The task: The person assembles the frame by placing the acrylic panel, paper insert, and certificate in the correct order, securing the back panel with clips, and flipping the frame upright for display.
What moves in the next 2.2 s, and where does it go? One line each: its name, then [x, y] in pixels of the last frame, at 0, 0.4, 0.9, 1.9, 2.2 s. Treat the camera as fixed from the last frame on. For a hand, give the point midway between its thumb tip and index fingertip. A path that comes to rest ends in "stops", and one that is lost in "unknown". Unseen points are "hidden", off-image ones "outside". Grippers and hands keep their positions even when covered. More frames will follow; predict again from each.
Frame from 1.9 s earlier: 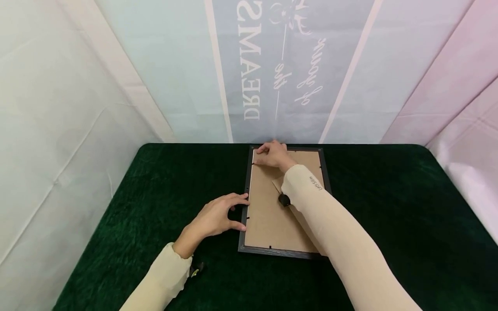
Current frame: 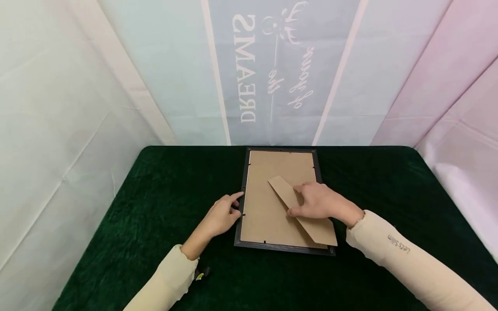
black picture frame with certificate: [284, 198] [284, 198] [284, 198] [286, 188] [284, 183]
left hand: [244, 204] [252, 212] [249, 215] [250, 196] [251, 183]
right hand: [296, 202] [296, 200] [296, 201] [305, 193] [312, 182]

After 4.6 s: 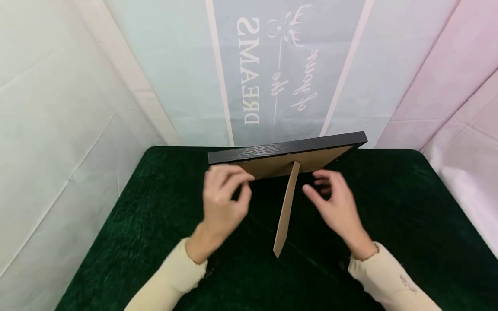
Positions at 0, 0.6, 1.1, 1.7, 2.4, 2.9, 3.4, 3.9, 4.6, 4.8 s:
left hand: [256, 179] [290, 216] [285, 212] [272, 198] [259, 187] [258, 186] [251, 182] [251, 182] [247, 182] [246, 181]
right hand: [315, 180] [350, 141] [350, 139] [353, 146] [353, 161] [352, 163] [340, 177] [347, 189] [334, 205] [330, 207]

